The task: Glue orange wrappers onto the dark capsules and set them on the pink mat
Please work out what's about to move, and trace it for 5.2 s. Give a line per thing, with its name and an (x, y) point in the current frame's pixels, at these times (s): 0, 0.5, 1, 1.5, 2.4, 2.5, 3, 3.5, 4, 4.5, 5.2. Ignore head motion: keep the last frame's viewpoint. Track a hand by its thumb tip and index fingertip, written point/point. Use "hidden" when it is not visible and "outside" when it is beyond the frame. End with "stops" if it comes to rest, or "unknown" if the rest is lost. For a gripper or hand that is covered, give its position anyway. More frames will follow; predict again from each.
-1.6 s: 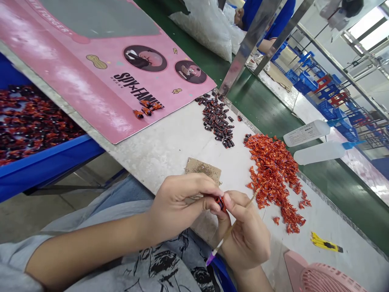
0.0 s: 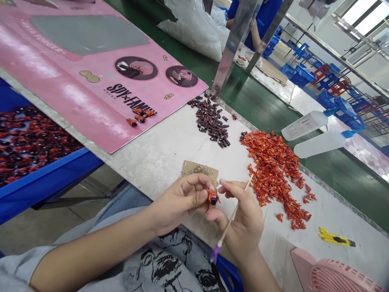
wooden glue stick with purple band: (232, 219) (254, 196) (238, 186) (225, 183) (236, 190) (234, 193) (232, 196) (222, 184) (222, 188) (224, 183) (225, 187)
dark capsule: (213, 200) (148, 127) (144, 125) stops
orange wrapper: (211, 195) (153, 129) (141, 124) stops
left hand: (215, 192)/(212, 191) (152, 132)/(154, 132) (197, 135)/(204, 132) (197, 135)/(206, 139) (191, 184)/(188, 174) (194, 186)/(192, 176) (195, 188)/(194, 177) (190, 182)/(190, 173) (189, 181)/(191, 175) stops
right hand: (208, 208)/(218, 183) (259, 174)/(230, 166) (217, 174)/(214, 173) (208, 177)/(203, 179) (213, 180)/(207, 184) (214, 184)/(206, 188) (205, 187)/(198, 190) (207, 179)/(199, 182) (201, 181)/(192, 187) (207, 178)/(199, 183) (203, 180)/(194, 184)

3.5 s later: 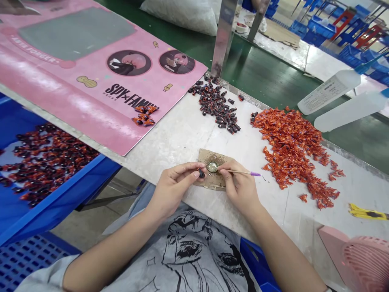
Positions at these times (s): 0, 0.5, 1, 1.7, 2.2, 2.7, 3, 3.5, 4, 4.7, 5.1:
wooden glue stick with purple band: (239, 172) (240, 177) (242, 172) (243, 175) (281, 174) (282, 167) (276, 158) (266, 192) (265, 191) (266, 201) (259, 207)
dark capsule: (201, 174) (201, 173) (202, 174) (205, 177) (203, 176) (201, 175) (208, 180) (224, 185) (220, 179) (234, 188) (231, 185)
orange wrapper: hidden hidden hidden hidden hidden hidden (268, 151) (233, 177) (236, 182) (243, 188) (236, 185)
left hand: (206, 175)/(204, 165) (205, 174)/(205, 167) (205, 173)/(205, 166) (207, 175)/(207, 168) (205, 175)/(204, 167) (205, 175)/(200, 168) (213, 182)/(208, 175) (229, 183)/(226, 179) (228, 178)/(226, 174) (233, 188)/(245, 187) (231, 182)/(236, 180)
right hand: (223, 169)/(215, 173) (217, 172)/(208, 179) (222, 168)/(215, 174) (219, 171)/(210, 176) (254, 160)/(240, 160) (273, 149)/(270, 153) (267, 154)/(264, 151) (232, 180)/(234, 178) (237, 186)/(239, 172) (241, 191)/(243, 183) (228, 190)/(230, 184)

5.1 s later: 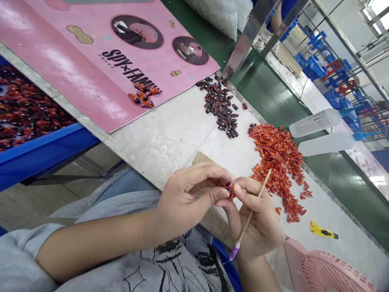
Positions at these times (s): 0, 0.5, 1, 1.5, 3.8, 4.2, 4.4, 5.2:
wooden glue stick with purple band: (251, 215) (239, 213) (252, 218) (250, 219) (271, 192) (246, 180) (234, 179) (248, 187)
dark capsule: (228, 189) (221, 191) (233, 200) (232, 205) hidden (155, 112) stops
orange wrapper: (232, 191) (223, 191) (228, 195) (228, 199) hidden (151, 109) stops
dark capsule: hidden hidden hidden hidden hidden (208, 146) (196, 166) (202, 181)
left hand: (227, 186)/(234, 185) (219, 182)/(228, 192) (235, 190)/(230, 190) (237, 192)/(229, 195) (232, 107)/(233, 108) (217, 150)/(211, 139) (203, 168)/(198, 159) (211, 183)/(205, 171)
right hand: (222, 193)/(229, 189) (224, 189)/(220, 189) (220, 196)/(228, 192) (226, 198)/(226, 194) (258, 169)/(242, 170) (233, 167)/(226, 174) (218, 169)/(213, 178) (230, 174)/(220, 183)

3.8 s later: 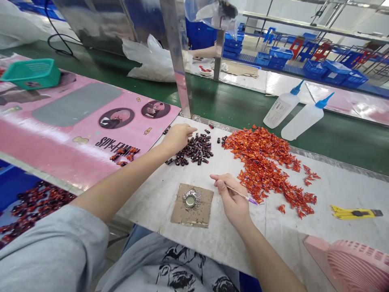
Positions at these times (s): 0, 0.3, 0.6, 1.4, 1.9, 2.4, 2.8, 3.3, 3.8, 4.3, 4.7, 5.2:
wooden glue stick with purple band: (239, 194) (216, 192) (208, 195) (203, 200) (204, 209) (207, 194) (205, 191) (204, 202) (205, 204) (206, 204) (207, 200) (204, 203)
dark capsule: hidden (167, 178) (163, 198) (170, 209) (170, 209) (170, 204) (170, 205) (170, 208) (167, 206) (172, 207) (173, 208) (175, 212)
left hand: (193, 134)/(197, 133) (173, 179)/(171, 171) (166, 199)/(167, 191) (173, 209)/(174, 199) (175, 208)/(175, 200) (175, 204)/(174, 197) (173, 204)/(173, 197) (175, 206)/(174, 199) (171, 205)/(170, 199) (175, 207)/(177, 200) (175, 207)/(178, 200) (177, 211)/(178, 203)
right hand: (217, 179)/(209, 184) (198, 186)/(200, 193) (191, 192)/(192, 201) (184, 196)/(185, 205) (179, 206)/(174, 217) (192, 195)/(190, 204) (185, 189)/(188, 199) (180, 201)/(178, 212) (188, 201)/(187, 209) (182, 204)/(178, 216) (188, 200)/(186, 209) (183, 203)/(180, 212)

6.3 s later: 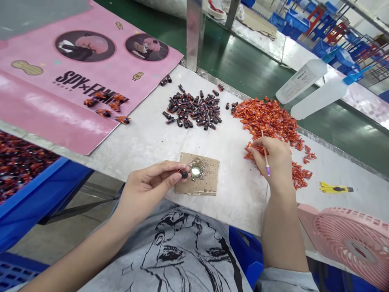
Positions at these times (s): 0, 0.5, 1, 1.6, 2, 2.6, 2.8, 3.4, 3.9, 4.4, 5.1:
wooden glue stick with purple band: (265, 152) (259, 156) (227, 175) (228, 185) (219, 198) (218, 213) (221, 208) (224, 199) (227, 185) (243, 167) (224, 158)
dark capsule: (184, 174) (182, 177) (179, 178) (179, 172) (182, 175) (188, 187) (189, 185) (188, 183) (131, 120) (131, 112) (131, 112)
orange wrapper: (250, 149) (231, 158) (194, 176) (194, 170) (189, 175) (192, 187) (193, 185) (184, 181) (134, 120) (127, 110) (127, 110)
left hand: (188, 174)/(185, 168) (188, 175)/(186, 171) (188, 176)/(187, 170) (186, 174)/(192, 165) (191, 177)/(194, 167) (188, 179)/(196, 189) (193, 179)/(197, 184) (191, 167)/(194, 180) (136, 114)/(134, 119) (172, 120)/(175, 121) (178, 161)/(174, 158)
right hand: (249, 147)/(251, 149) (241, 148)/(237, 147) (195, 177)/(202, 173) (196, 179)/(200, 167) (187, 191)/(187, 176) (197, 190)/(190, 199) (196, 186)/(193, 194) (189, 191)/(191, 172) (202, 171)/(203, 159) (216, 152)/(206, 152) (200, 155)/(202, 166)

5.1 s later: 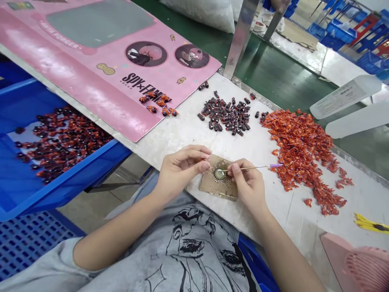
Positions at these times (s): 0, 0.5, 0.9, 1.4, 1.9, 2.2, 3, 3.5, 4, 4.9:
wooden glue stick with purple band: (252, 168) (247, 166) (263, 179) (267, 189) (248, 170) (253, 172) (255, 178) (259, 174) (258, 177) (300, 165)
dark capsule: (206, 161) (202, 162) (215, 176) (215, 176) (210, 173) (211, 174) (209, 173) (211, 176) (216, 181) (211, 180)
left hand: (213, 164)/(208, 160) (210, 161)/(207, 154) (222, 178)/(216, 169) (221, 178)/(216, 168) (214, 174)/(211, 168) (218, 174)/(213, 169) (214, 173)/(211, 167) (213, 175)/(215, 170) (216, 180)/(221, 175) (214, 180)/(215, 173)
right hand: (230, 161)/(228, 172) (224, 162)/(224, 174) (240, 170)/(231, 179) (235, 179)/(224, 187) (226, 171)/(225, 183) (231, 166)/(226, 177) (230, 172)/(224, 180) (235, 169)/(226, 178) (234, 172)/(223, 180) (289, 155)/(285, 156)

